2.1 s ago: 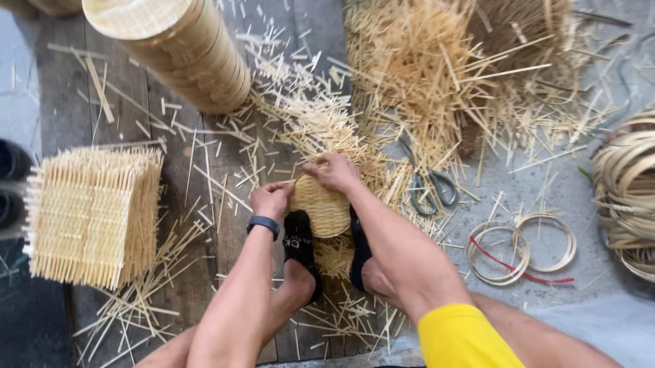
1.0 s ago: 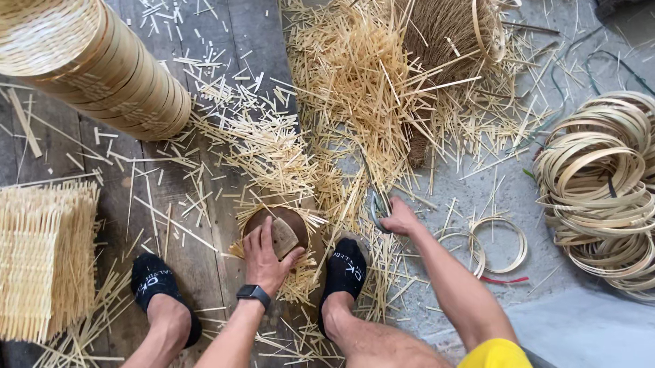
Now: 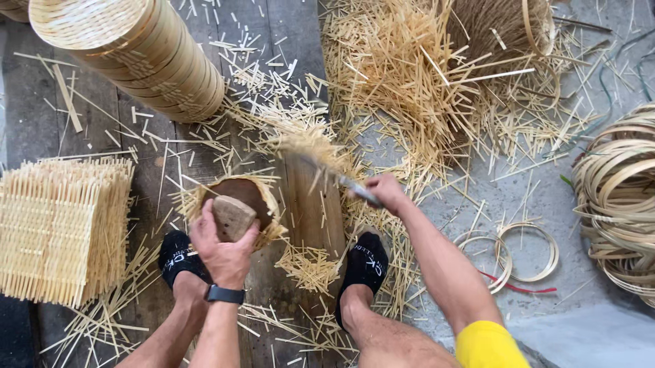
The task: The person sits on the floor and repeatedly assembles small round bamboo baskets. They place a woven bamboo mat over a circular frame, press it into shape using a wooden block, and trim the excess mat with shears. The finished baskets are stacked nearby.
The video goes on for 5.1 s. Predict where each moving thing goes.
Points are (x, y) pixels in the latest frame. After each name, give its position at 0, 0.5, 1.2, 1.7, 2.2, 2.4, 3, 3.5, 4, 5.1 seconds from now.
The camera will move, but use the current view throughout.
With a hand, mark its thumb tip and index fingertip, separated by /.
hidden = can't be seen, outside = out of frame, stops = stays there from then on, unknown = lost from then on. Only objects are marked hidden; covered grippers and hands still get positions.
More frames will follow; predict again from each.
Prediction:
round woven bamboo basket: (235, 210) (305, 209) (307, 210) (313, 213) (312, 212) (311, 214) (313, 213) (316, 210) (311, 212) (318, 208)
round wooden mold block with handle: (237, 210) (307, 209) (309, 212) (316, 218) (316, 218) (315, 218) (318, 218) (319, 214) (312, 213) (323, 214)
metal shears: (343, 181) (377, 206) (358, 195) (357, 197) (360, 202) (360, 203) (359, 203) (360, 199) (356, 197) (359, 201)
left hand: (256, 225)/(209, 199) (311, 230)/(314, 188) (320, 234)/(317, 192) (311, 247)/(330, 211) (324, 238)/(299, 194) (327, 237)/(300, 194) (327, 236)/(304, 194) (321, 241)/(319, 192) (333, 230)/(324, 198) (336, 232)/(313, 191)
right hand: (350, 199)/(357, 196) (374, 220)/(395, 207) (371, 204)/(388, 197) (379, 202)/(383, 197) (381, 211)/(386, 200) (375, 220)/(388, 203) (381, 214)/(390, 203) (379, 209)/(388, 200) (372, 209)/(385, 197) (380, 216)/(388, 202)

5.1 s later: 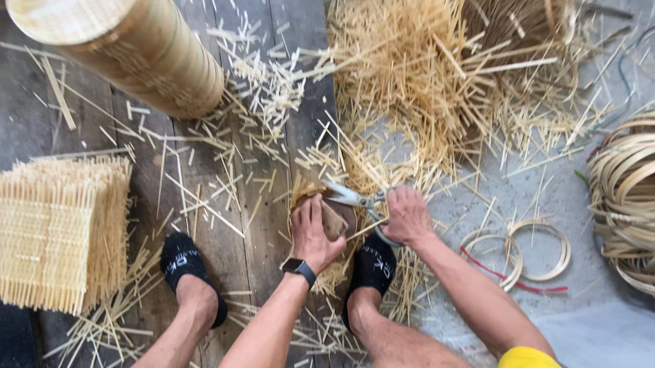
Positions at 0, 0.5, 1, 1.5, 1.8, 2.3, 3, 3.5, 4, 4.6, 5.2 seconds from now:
round woven bamboo basket: (322, 210) (322, 212) (316, 213) (317, 215) (318, 216) (313, 219) (317, 228) (318, 230) (322, 221) (316, 220) (326, 201)
round wooden mold block with handle: (327, 216) (324, 216) (319, 217) (319, 218) (320, 218) (313, 223) (316, 234) (319, 233) (323, 218) (317, 220) (333, 211)
metal shears: (365, 202) (366, 203) (372, 202) (364, 201) (366, 201) (423, 188) stops
left hand: (341, 235)/(318, 193) (338, 240)/(333, 197) (322, 243)/(315, 193) (333, 244)/(327, 196) (326, 246)/(331, 207) (311, 193)/(302, 186) (324, 202)/(315, 197) (292, 215)/(290, 209) (286, 214)/(293, 214) (295, 236)/(295, 233) (315, 196)/(313, 189)
right hand: (386, 217)/(395, 202) (392, 210)/(392, 202) (392, 208)/(396, 205) (389, 209)/(392, 201) (378, 207)/(390, 202) (378, 206)/(394, 186) (337, 217)/(339, 212) (344, 225)/(345, 219) (348, 228)/(345, 222) (342, 227)/(341, 225) (319, 229)/(335, 211)

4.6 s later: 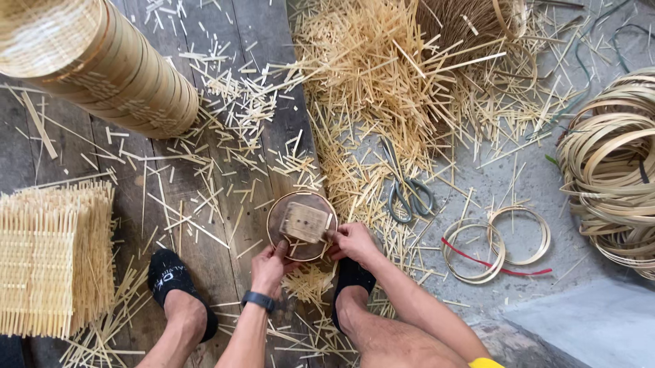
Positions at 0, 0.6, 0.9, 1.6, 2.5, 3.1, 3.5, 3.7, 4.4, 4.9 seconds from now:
round woven bamboo basket: (302, 225) (306, 204) (302, 199) (267, 214) (10, 9) (24, 8) (24, 8) (24, 8) outside outside
round wooden mold block with handle: (303, 225) (313, 213) (310, 212) (397, 201) (394, 205) (390, 200) (291, 218) (290, 216) (298, 213) (298, 213)
tall stack of bamboo baskets: (102, 64) (102, 64) (102, 64) (102, 64) (102, 64) (102, 64) (102, 64) (102, 64) (90, 40) outside
left hand: (283, 242)/(283, 241) (294, 200)/(294, 194) (281, 200)/(290, 206) (306, 227)/(292, 211) (34, 55)/(49, 46) (103, 86)/(72, 57) (266, 216)/(270, 211) (247, 208)/(215, 202) (193, 98)/(127, 117) (99, 61)/(21, 79)
right hand: (328, 230)/(328, 228) (303, 232)/(319, 214) (304, 233)/(319, 217) (386, 211)/(406, 192) (385, 213)/(404, 192) (385, 208)/(408, 187) (318, 209)/(311, 207) (318, 219)/(323, 223) (293, 133)/(296, 130) (227, 128)/(225, 108)

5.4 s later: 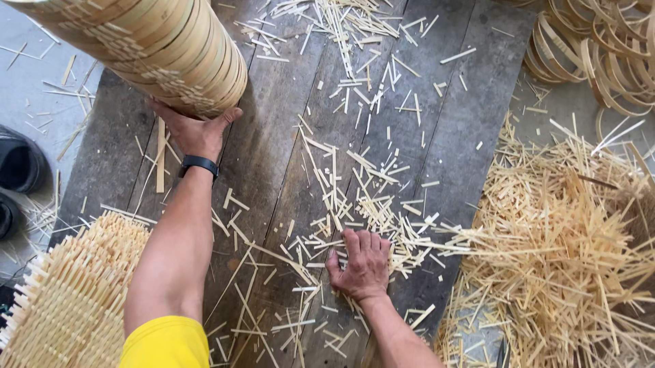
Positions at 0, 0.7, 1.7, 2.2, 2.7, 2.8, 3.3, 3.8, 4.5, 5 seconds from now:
tall stack of bamboo baskets: (154, 49) (199, 115) stops
left hand: (237, 111)/(149, 99) outside outside outside outside outside outside outside outside (256, 359)/(242, 352)
right hand: (335, 252)/(345, 234) outside/(543, 364) outside outside outside outside unknown

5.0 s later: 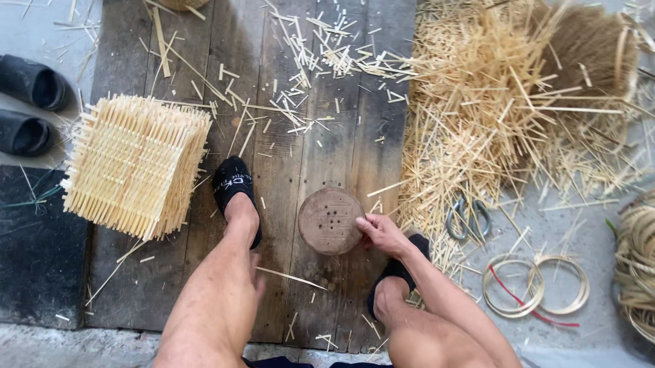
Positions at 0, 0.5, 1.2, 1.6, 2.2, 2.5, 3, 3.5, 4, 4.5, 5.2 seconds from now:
square woven bamboo mat: (126, 167) (126, 167) (112, 153) (80, 92) (331, 205) (327, 204) (345, 191) (344, 197) stops
thin bamboo ring: (513, 287) (513, 287) (513, 287) (513, 287) (513, 287) (513, 287) (513, 287) (513, 287) (554, 281) (525, 280) (461, 320)
red plastic tie strip: (524, 305) (524, 305) (524, 305) (524, 305) (524, 305) (524, 305) (524, 305) (524, 305) (528, 292) (349, 315) (349, 315)
left hand: (257, 188)/(247, 194) (237, 209)/(227, 208) (158, 191)/(134, 177) (55, 155)/(64, 161) (303, 223)/(275, 201) (296, 217)/(293, 212) (330, 197)/(336, 174) (396, 268)/(415, 257) (398, 259)/(422, 247) (474, 233)/(485, 232) (422, 189)/(411, 246)
right hand: (358, 218)/(357, 227) (415, 178)/(447, 145) (516, 156)/(506, 165) (443, 200)/(437, 199) (359, 218)/(361, 210) (358, 216)/(361, 211) (369, 207)/(374, 200) (472, 290)/(504, 291) (544, 283)/(555, 277) (552, 249)/(564, 223) (449, 258)/(445, 253)

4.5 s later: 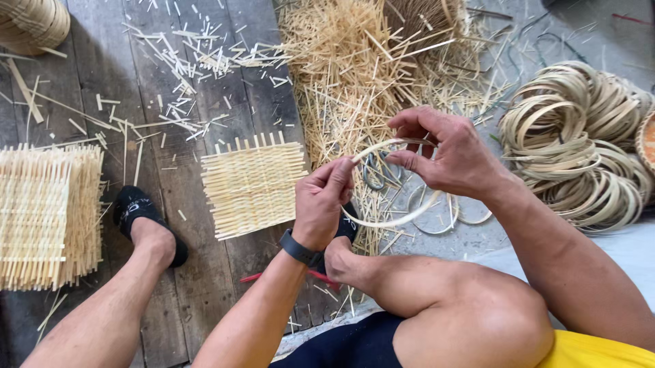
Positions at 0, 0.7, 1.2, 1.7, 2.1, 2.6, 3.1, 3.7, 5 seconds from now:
thin bamboo ring: (391, 183) (357, 236) (293, 189) (275, 185) (265, 193) (257, 196) (257, 196) (261, 198) (268, 194)
left hand: (346, 164)/(359, 162) (292, 143)/(303, 195) (255, 152)/(264, 167) (226, 152)/(232, 170) (226, 170)/(234, 187) (226, 201)/(220, 199) (229, 204)/(222, 203) (231, 204)/(224, 201) (255, 168)/(256, 164)
right hand: (394, 150)/(394, 126) (328, 188)/(321, 184) (342, 140)/(319, 159) (326, 149)/(310, 168) (304, 171)/(300, 169) (288, 182)/(287, 173) (287, 179)/(287, 173) (293, 183)/(296, 177) (258, 232)/(247, 193)

